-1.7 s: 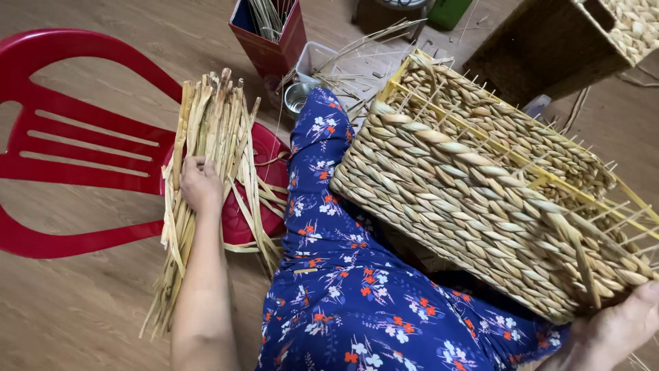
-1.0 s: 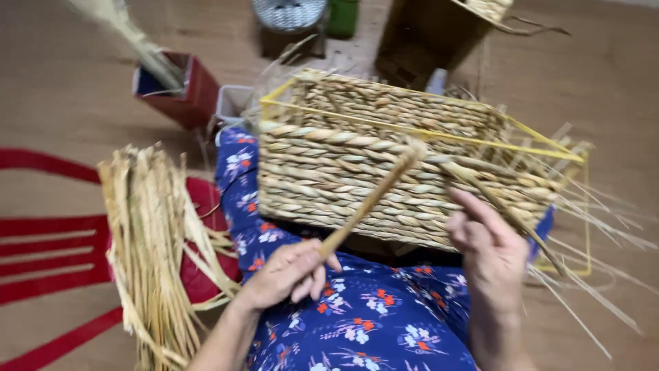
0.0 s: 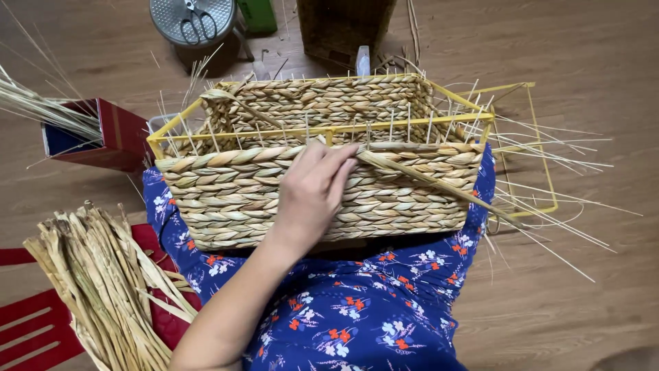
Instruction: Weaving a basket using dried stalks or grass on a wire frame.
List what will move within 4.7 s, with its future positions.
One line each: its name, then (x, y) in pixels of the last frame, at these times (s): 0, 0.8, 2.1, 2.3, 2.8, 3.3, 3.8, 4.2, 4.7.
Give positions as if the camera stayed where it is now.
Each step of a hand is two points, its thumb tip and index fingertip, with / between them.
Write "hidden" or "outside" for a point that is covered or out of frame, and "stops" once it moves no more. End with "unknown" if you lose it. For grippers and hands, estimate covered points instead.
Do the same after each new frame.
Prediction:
woven basket on yellow wire frame: (324, 165) (322, 159) (299, 165) (311, 162) (317, 170) stops
dried flat stalk: (456, 212) (493, 189) (392, 166) (397, 173) (403, 181) (432, 213) (412, 186) (506, 169) (494, 141)
left hand: (354, 166)/(356, 150) (356, 175)/(361, 165) (376, 145)/(372, 132) (376, 148)/(378, 137) (378, 148)/(380, 141) (403, 149)/(409, 143) (387, 148)/(388, 123) (415, 166)/(407, 152) (396, 161)/(406, 148)

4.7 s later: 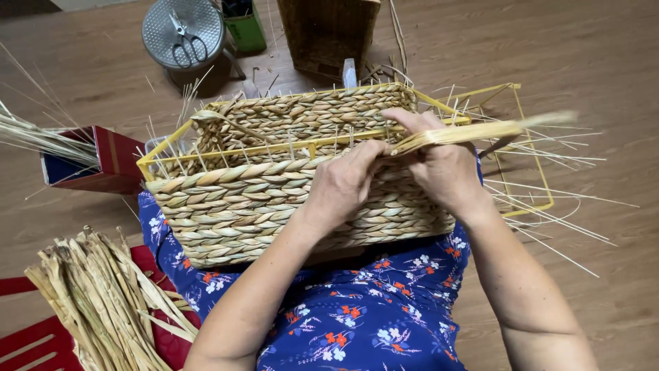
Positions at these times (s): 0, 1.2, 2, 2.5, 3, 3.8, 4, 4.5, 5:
woven basket on yellow wire frame: (304, 175) (305, 171) (310, 175) (309, 172) (313, 170) (321, 169) stops
dried flat stalk: (468, 132) (437, 166) (424, 165) (418, 164) (453, 190) (465, 142) (521, 107) (521, 111) (492, 138)
left hand: (376, 160)/(383, 147) (370, 150)/(369, 130) (404, 149)/(400, 144) (407, 141)/(403, 134) (419, 142)/(425, 131) (441, 152)/(438, 136) (427, 142)/(420, 137) (422, 147)/(421, 139) (435, 140)/(439, 134)
right hand: (403, 150)/(394, 116) (449, 163)/(454, 151) (430, 155)/(432, 136) (418, 156)/(421, 147) (465, 156)/(487, 151) (473, 139)/(476, 129) (459, 151)/(459, 139) (453, 144)/(444, 125) (479, 145)/(495, 116)

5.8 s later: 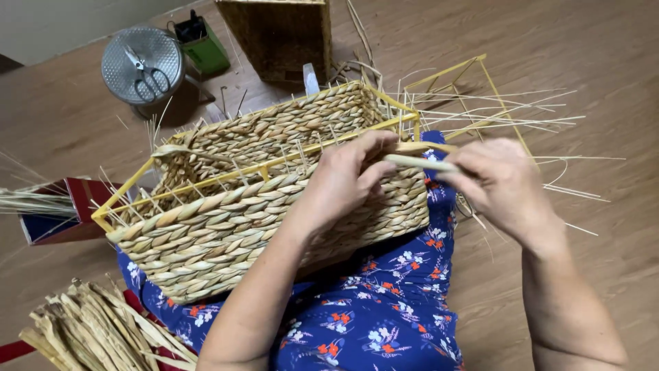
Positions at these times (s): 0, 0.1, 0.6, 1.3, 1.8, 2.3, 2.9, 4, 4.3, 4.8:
dried flat stalk: (432, 147) (418, 146) (403, 159) (429, 169) (446, 157) (421, 67) (373, 41) (447, 110) (442, 132) (451, 139)
left hand: (389, 160)/(393, 131) (405, 164)/(402, 139) (384, 143)/(383, 136) (388, 139)/(392, 129) (412, 162)/(399, 109) (424, 175)/(408, 163) (414, 136)/(406, 128) (345, 128)/(344, 119) (348, 131)/(348, 118) (378, 147)/(391, 130)
right hand: (441, 177)/(445, 162) (445, 159)/(448, 143) (398, 140)/(402, 126) (433, 135)/(449, 130) (457, 169)/(460, 151) (417, 139)/(416, 122) (417, 120)/(419, 105) (489, 105)/(484, 98) (475, 143)/(464, 145) (475, 163)/(467, 157)

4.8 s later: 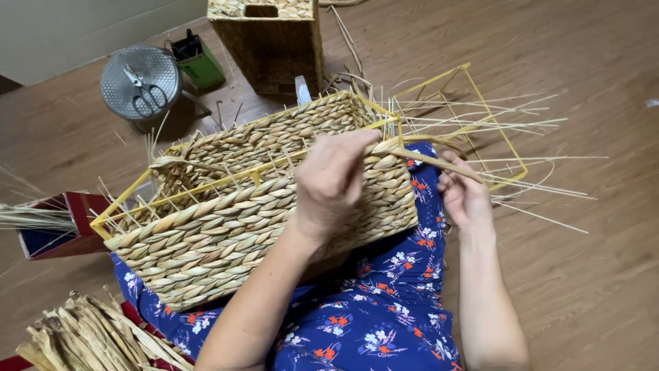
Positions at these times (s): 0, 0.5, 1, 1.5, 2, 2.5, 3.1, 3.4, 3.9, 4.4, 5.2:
woven basket on yellow wire frame: (263, 201) (273, 199) (270, 206) (324, 238) (299, 223) (271, 256) (264, 249) (271, 237) (263, 220) stops
dried flat stalk: (438, 141) (433, 138) (419, 156) (389, 197) (331, 326) (330, 342) (334, 362) (320, 345) (263, 294) stops
left hand: (359, 146)/(369, 129) (403, 136)/(407, 118) (400, 115)/(400, 109) (224, 193)/(188, 207) (174, 307)/(163, 298) (184, 313)/(168, 313) (177, 303)/(172, 295) (189, 306)/(181, 292) (139, 304)/(140, 288) (140, 349)/(130, 353) outside
right hand: (461, 162)/(453, 157) (444, 110)/(441, 102) (435, 144)/(440, 128) (484, 159)/(456, 124) (401, 242)/(425, 194) (366, 279)/(366, 267) (208, 316)/(183, 325) (247, 272)/(234, 263) (289, 283)/(278, 282) (351, 319)/(304, 278) (338, 312)/(311, 290)

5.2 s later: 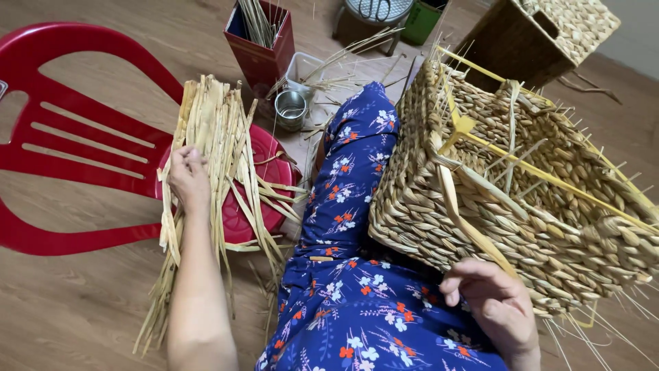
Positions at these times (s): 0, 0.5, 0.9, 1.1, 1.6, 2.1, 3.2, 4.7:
woven basket on yellow wire frame: (505, 191) (505, 191) (505, 191) (505, 191) (505, 191) (505, 191) (540, 219) (533, 217)
dried flat stalk: (468, 229) (468, 229) (468, 229) (468, 229) (468, 229) (468, 229) (446, 239) (595, 233)
dried flat stalk: hidden (334, 200) (319, 200) (311, 210) (517, 197) hidden (620, 324) (590, 355)
left hand: (191, 152)/(190, 152) (302, 201)/(309, 192) (286, 209)/(284, 190) (271, 211)/(260, 193) (257, 211)/(242, 190) (376, 175)/(382, 165) (446, 218)/(458, 210) (476, 190)/(477, 183)
right hand: (491, 307)/(459, 268) (407, 246)/(403, 195) (361, 212)/(347, 197) (361, 208)/(346, 199) outside outside (468, 206)/(487, 179) (475, 229)/(483, 223)

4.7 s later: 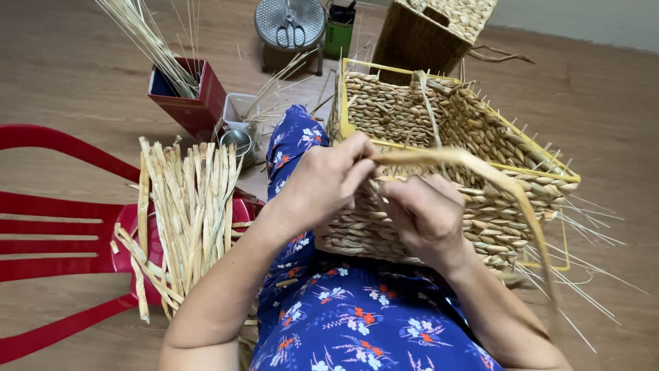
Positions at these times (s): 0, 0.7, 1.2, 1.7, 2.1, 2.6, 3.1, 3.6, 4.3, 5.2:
dried flat stalk: (484, 170) (415, 191) (407, 197) (409, 195) (399, 208) (425, 180) (436, 194) (438, 208) (440, 227) (436, 238)
dried flat stalk: (494, 272) (410, 237) (557, 272) (519, 199) (512, 210) (429, 244) (401, 212) (439, 182) (512, 173) (444, 186)
left hand: (370, 163)/(370, 157) (368, 162)/(366, 144) (394, 182)/(396, 166) (390, 177)/(389, 163) (398, 169)/(398, 158) (410, 169)/(418, 163) (400, 170)/(401, 153) (417, 195)/(421, 183) (410, 199)/(408, 190) (402, 200)/(405, 188)
right hand: (384, 197)/(385, 190) (431, 213)/(450, 196) (424, 211)/(429, 196) (422, 182)/(428, 154) (413, 208)/(414, 200) (428, 189)/(442, 181) (406, 239)/(418, 222) (453, 184)/(457, 178) (586, 158)/(584, 153) (439, 114)/(421, 95)

